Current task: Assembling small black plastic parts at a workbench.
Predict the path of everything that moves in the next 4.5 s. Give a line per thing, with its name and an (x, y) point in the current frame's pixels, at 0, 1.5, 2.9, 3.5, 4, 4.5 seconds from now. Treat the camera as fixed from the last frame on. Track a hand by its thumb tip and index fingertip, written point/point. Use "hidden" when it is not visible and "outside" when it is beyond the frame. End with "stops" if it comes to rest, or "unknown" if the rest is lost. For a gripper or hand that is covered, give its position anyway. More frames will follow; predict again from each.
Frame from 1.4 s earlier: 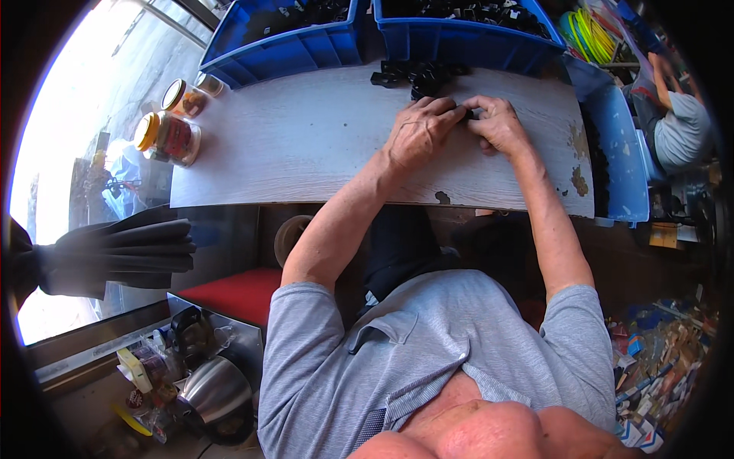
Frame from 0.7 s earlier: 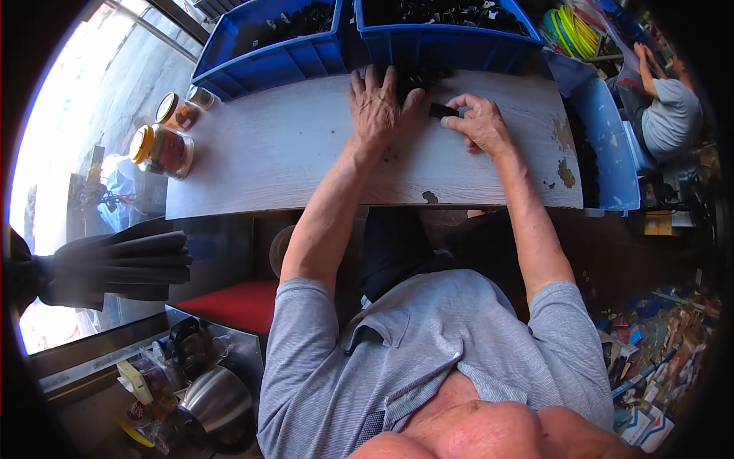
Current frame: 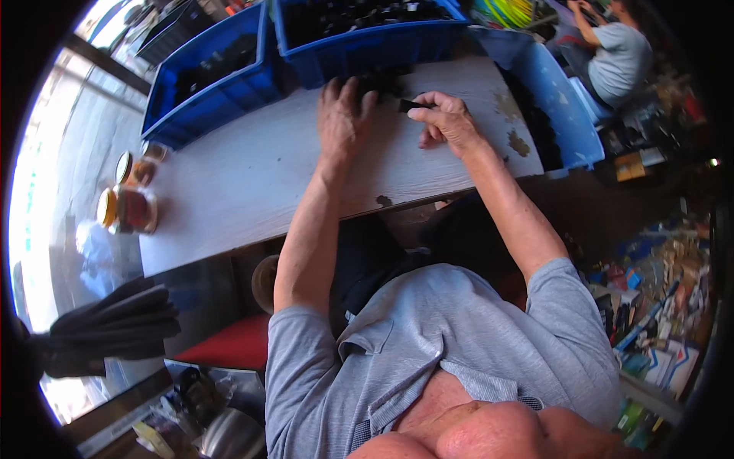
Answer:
left hand: (370, 95)/(354, 77) (363, 99)/(348, 82) (219, 95)/(204, 78) (220, 99)/(212, 82) (225, 91)/(219, 75) (222, 90)/(213, 83)
right hand: (411, 112)/(413, 105) (421, 114)/(420, 112) (313, 111)/(307, 111) stops

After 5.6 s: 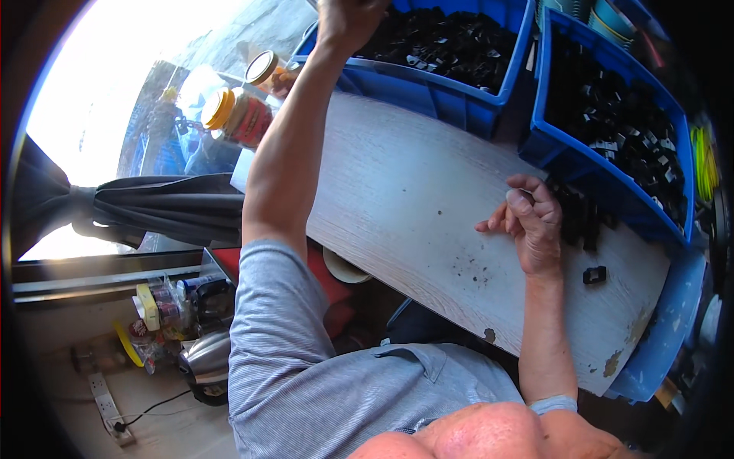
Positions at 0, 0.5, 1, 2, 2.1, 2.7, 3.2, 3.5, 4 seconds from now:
handful of black plastic parts: (369, 5) (406, 133) (398, 143) (398, 143) (398, 143) (398, 143) (398, 143) (398, 143) hidden
handful of black plastic parts: hidden hidden hidden (469, 49) (470, 48) (456, 12) (342, 80) (392, 119) (411, 128)
left hand: outside (420, 130)/(417, 115) (460, 60)/(446, 20) (465, 68)/(475, 38) (466, 67)/(476, 37) (464, 24)/(459, 6) (368, 73)/(347, 49) (400, 114)/(394, 94) (460, 113)/(461, 89)

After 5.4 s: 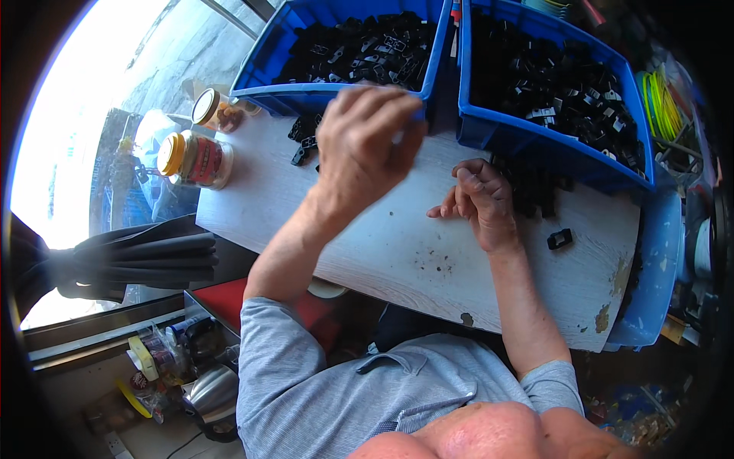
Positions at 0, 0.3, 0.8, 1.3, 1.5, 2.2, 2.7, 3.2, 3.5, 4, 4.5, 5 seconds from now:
handful of black plastic parts: hidden hidden hidden (419, 42) (405, 41) (397, 28) (336, 23) (349, 141) (347, 152) stops
left hand: (417, 123)/(416, 101) (424, 57)/(410, 12) (434, 56)/(419, 28) (415, 56)/(410, 34) (407, 55)/(403, 32) (400, 38)/(405, 28) (352, 26)/(349, 3) (368, 137)/(362, 114) (381, 134)/(362, 109) (408, 86)/(403, 43) (407, 90)/(403, 52) (404, 85)/(405, 53)

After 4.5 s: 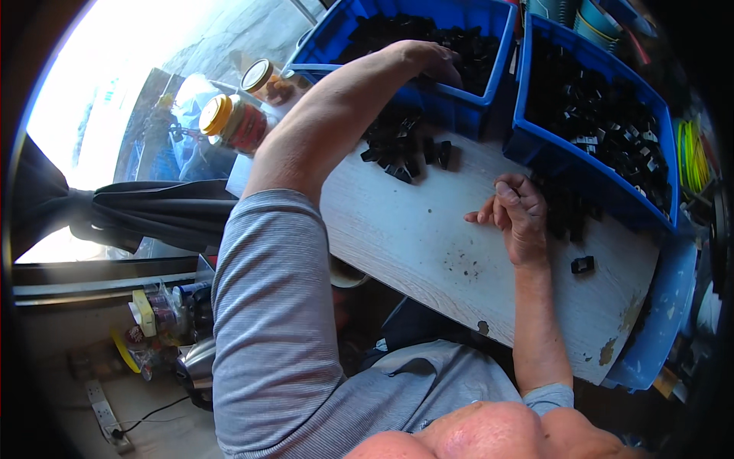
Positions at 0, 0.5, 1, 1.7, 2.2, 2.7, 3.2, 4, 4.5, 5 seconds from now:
handful of black plastic parts: hidden hidden (458, 64) (458, 59) (426, 27) (361, 119) (355, 121) (346, 123) stops
left hand: (458, 95)/(457, 58) (455, 90)/(458, 59) (455, 90)/(464, 58) (453, 76)/(465, 58) (429, 37)/(439, 24) (367, 110)/(370, 97) (383, 86)/(366, 61) (403, 61)/(385, 30) (401, 66)/(400, 34) (399, 65)/(403, 44)

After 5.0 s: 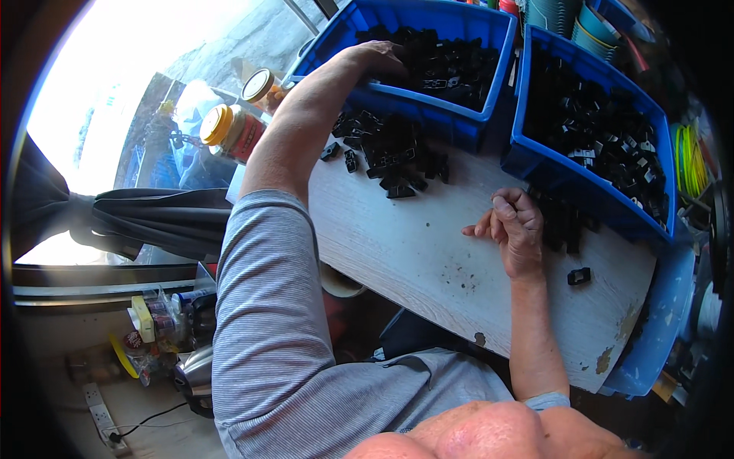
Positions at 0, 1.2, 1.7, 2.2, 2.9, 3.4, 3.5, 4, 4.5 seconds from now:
handful of black plastic parts: (399, 57) (376, 23) (361, 131) (359, 148) stops
handful of black plastic parts: hidden hidden hidden hidden hidden (416, 52) (409, 51) (409, 45) (379, 31)
left hand: (403, 76)/(407, 55) (383, 31)/(384, 20) (376, 130)/(358, 105) (394, 67)/(373, 34) (429, 66)/(426, 33) (417, 64)/(414, 48) (411, 64)/(408, 52) (413, 57)/(413, 46) (388, 43)/(381, 24)

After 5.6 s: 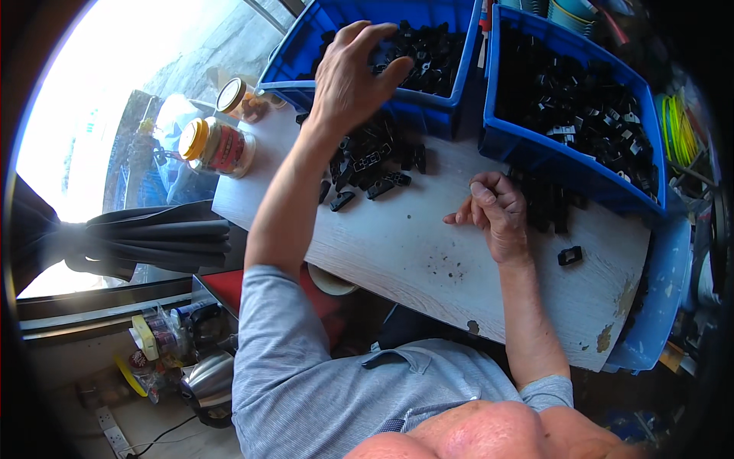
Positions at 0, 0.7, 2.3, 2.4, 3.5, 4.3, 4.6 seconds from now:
handful of black plastic parts: hidden hidden (317, 70) (314, 86) (304, 141) hidden hidden
left hand: (403, 61)/(384, 25) (443, 67)/(429, 32) (338, 68)/(336, 50) (331, 81)/(328, 65) (387, 173)/(354, 130) (455, 77)/(455, 34) (449, 80)/(451, 44)

